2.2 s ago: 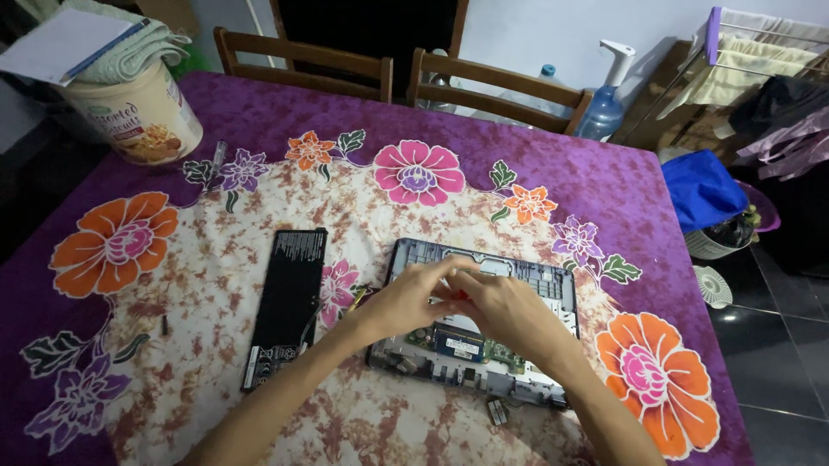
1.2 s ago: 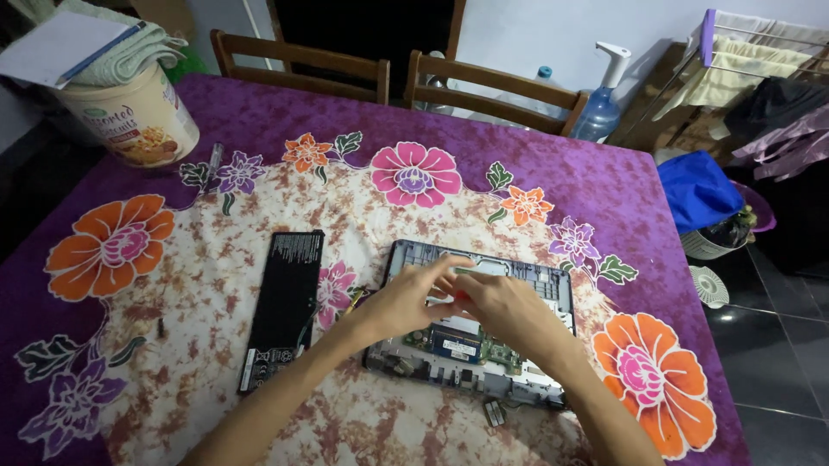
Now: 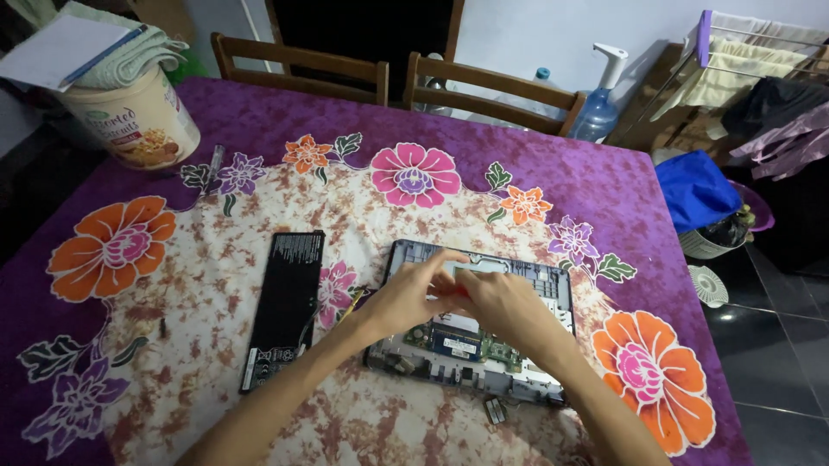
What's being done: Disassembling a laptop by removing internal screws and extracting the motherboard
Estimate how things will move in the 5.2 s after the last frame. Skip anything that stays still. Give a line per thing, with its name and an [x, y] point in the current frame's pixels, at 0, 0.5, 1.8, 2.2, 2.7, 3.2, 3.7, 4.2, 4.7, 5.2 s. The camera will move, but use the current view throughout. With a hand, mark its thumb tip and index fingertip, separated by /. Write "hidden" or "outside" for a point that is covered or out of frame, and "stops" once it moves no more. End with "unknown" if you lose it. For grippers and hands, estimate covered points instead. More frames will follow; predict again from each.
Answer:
red screwdriver: [460, 291] [460, 293] [514, 302] [525, 308] [370, 317] [365, 322] [360, 328] [356, 333] stops
small yellow-handled brush: [350, 309] [350, 309] [350, 309] [339, 323] [334, 315] [333, 307] [450, 299] [432, 311] [411, 296] [435, 283]
left hand: [462, 305]/[470, 260] [461, 307]/[466, 271] [349, 306]/[355, 287] [358, 326]/[354, 299] [339, 291]/[327, 273] [324, 290]/[320, 273] [393, 347]/[391, 320] [414, 378]/[422, 345] stops
right hand: [458, 305]/[460, 296] [458, 303]/[460, 298] [526, 297]/[526, 299] [541, 303]/[534, 300] [380, 344]/[367, 342] [344, 354]/[349, 337] [468, 304]/[452, 300] [456, 301]/[446, 307] [437, 279]/[438, 294] [450, 271]/[446, 281]

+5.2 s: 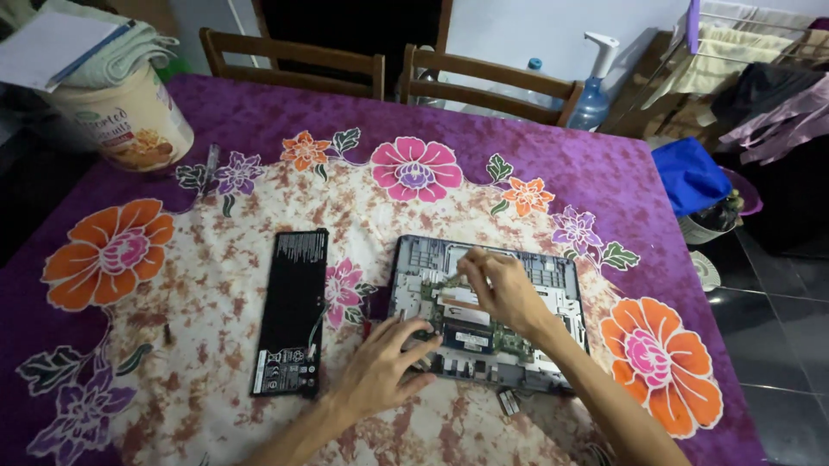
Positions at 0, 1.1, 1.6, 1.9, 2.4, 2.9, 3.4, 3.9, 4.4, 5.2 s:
small yellow-handled brush: [461, 273] [470, 281] [485, 275] [482, 269] [478, 268] [498, 269] [503, 271] [505, 284] [529, 271] [544, 282]
right hand: [462, 262]/[457, 272] [471, 282]/[478, 300] [488, 262]/[489, 285] [484, 253]/[485, 271] [486, 255]/[481, 269] [506, 251]/[511, 276] [505, 261]/[506, 278] [512, 271]/[518, 290] [528, 258]/[534, 281] [550, 271]/[549, 288]

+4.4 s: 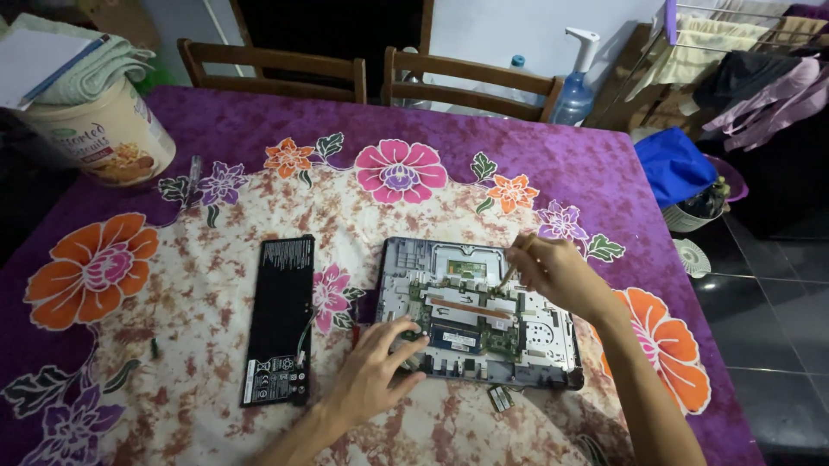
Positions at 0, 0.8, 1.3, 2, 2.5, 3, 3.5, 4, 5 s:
small yellow-handled brush: [512, 269] [527, 280] [543, 287] [539, 302] [536, 298] [552, 311] [579, 335] [523, 314] [436, 282]
green laptop motherboard: [466, 325] [466, 325] [466, 325] [466, 325] [467, 323] [478, 294] [464, 314] [394, 232] [406, 231]
left hand: [426, 372]/[425, 338] [427, 374]/[427, 339] [427, 371]/[430, 338] [428, 373]/[429, 340] [409, 318]/[408, 271] [409, 302]/[416, 272] [397, 291]/[405, 290] [336, 260]/[341, 243] [346, 254]/[350, 229]
right hand: [510, 257]/[518, 279] [533, 269]/[533, 286] [549, 272]/[548, 289] [548, 290]/[543, 309] [528, 313]/[530, 297] [528, 313]/[529, 294] [513, 362]/[516, 353] [486, 363]/[492, 349] [419, 281]/[428, 304]

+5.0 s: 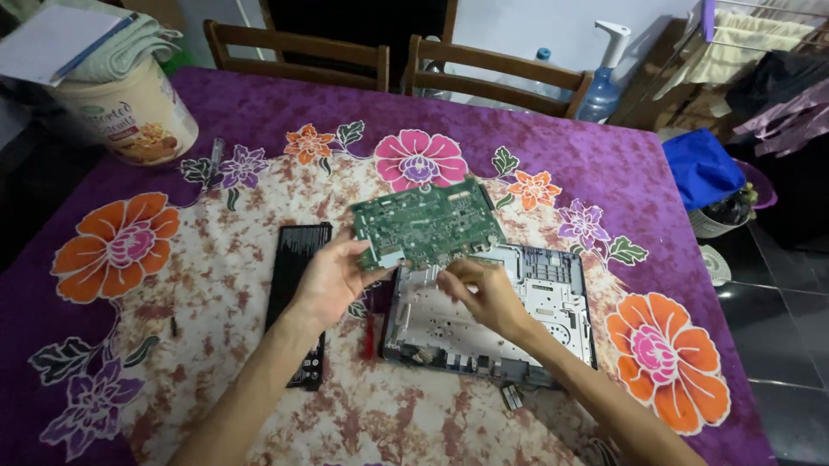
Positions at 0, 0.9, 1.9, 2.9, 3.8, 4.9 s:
small yellow-handled brush: [456, 280] [540, 298] [585, 315] [471, 298] [349, 320] [349, 320]
green laptop motherboard: [426, 225] [431, 238] [437, 246] [399, 217] [412, 248] [404, 253]
left hand: [365, 246]/[369, 220] [365, 253]/[374, 228] [372, 260]/[381, 234] [336, 251]/[339, 233] [352, 274]/[360, 249] [336, 276]/[348, 251]
right hand: [438, 277]/[447, 301] [528, 292]/[524, 313] [578, 295]/[592, 311] [471, 291]/[474, 315] [452, 352]/[449, 365] [494, 307]/[487, 303]

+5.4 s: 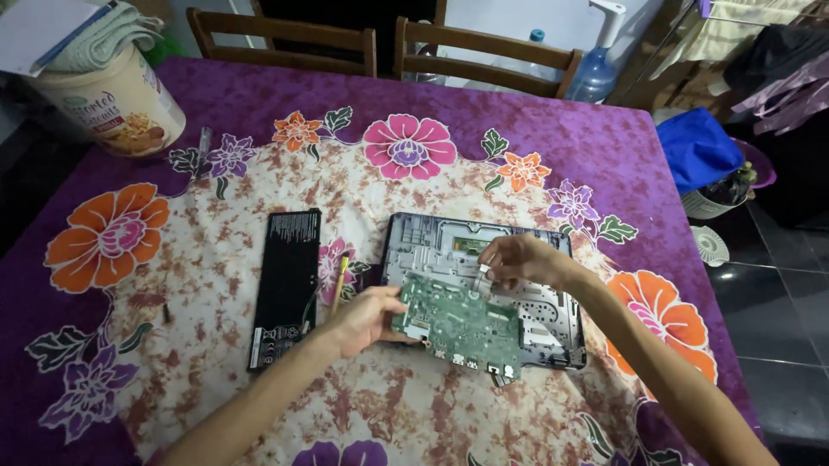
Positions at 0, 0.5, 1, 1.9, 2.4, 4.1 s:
green laptop motherboard: [461, 325] [443, 307] stops
left hand: [402, 307]/[414, 294] [394, 295]/[401, 280] [393, 290]/[395, 273] [402, 368]/[406, 360] [404, 365]/[403, 359] unknown
right hand: [486, 281]/[479, 266] [488, 276]/[477, 266] [468, 350]/[455, 287] [471, 347]/[456, 285] [473, 353]/[463, 294] [473, 353]/[460, 287]

